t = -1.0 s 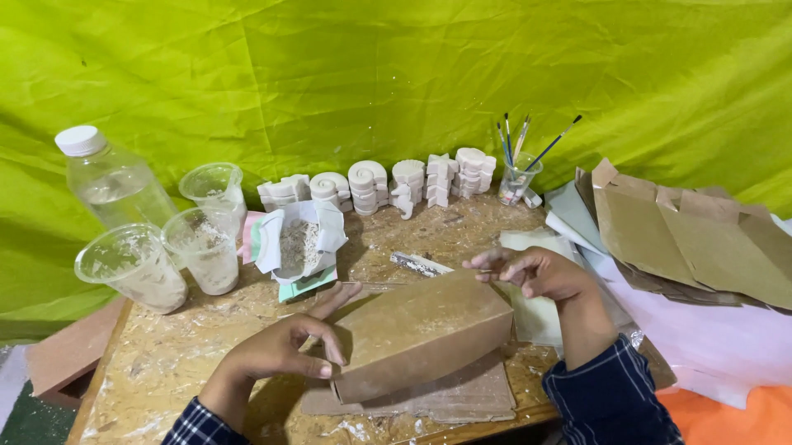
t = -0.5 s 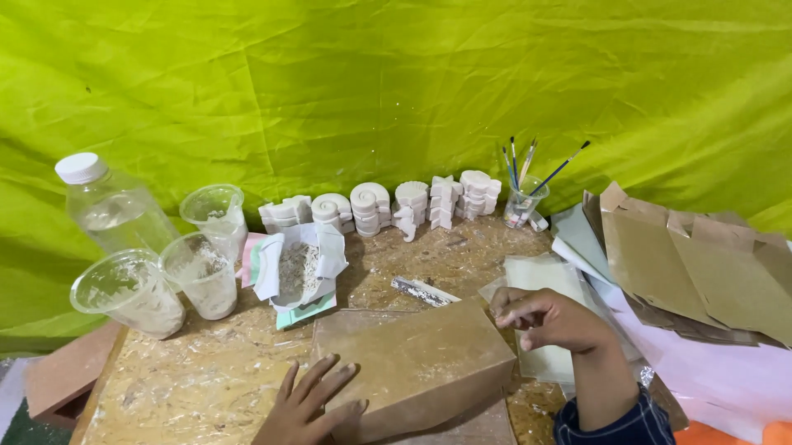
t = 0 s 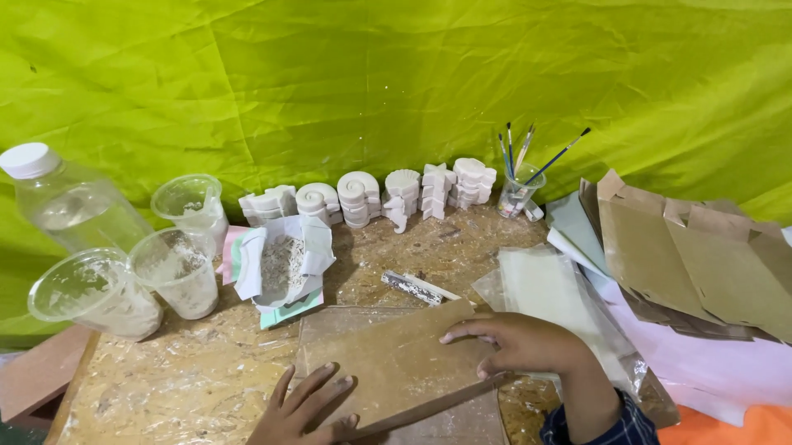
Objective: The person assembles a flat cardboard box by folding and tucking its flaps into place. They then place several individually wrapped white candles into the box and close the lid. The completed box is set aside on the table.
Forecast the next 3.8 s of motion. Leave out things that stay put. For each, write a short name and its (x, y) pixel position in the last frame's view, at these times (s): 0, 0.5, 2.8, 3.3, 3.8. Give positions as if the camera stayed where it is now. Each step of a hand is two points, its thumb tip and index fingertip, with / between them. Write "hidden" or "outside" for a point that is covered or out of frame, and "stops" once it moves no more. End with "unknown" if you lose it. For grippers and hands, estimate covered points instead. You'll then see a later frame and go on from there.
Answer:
brown cardboard box: (398, 368) (403, 368) outside stops
left hand: (352, 441)/(359, 417) (307, 389)/(309, 372) unknown
right hand: (473, 373)/(445, 341) (485, 365)/(475, 312) (478, 332)/(457, 306) (480, 309)/(466, 284) (455, 304)/(444, 288)

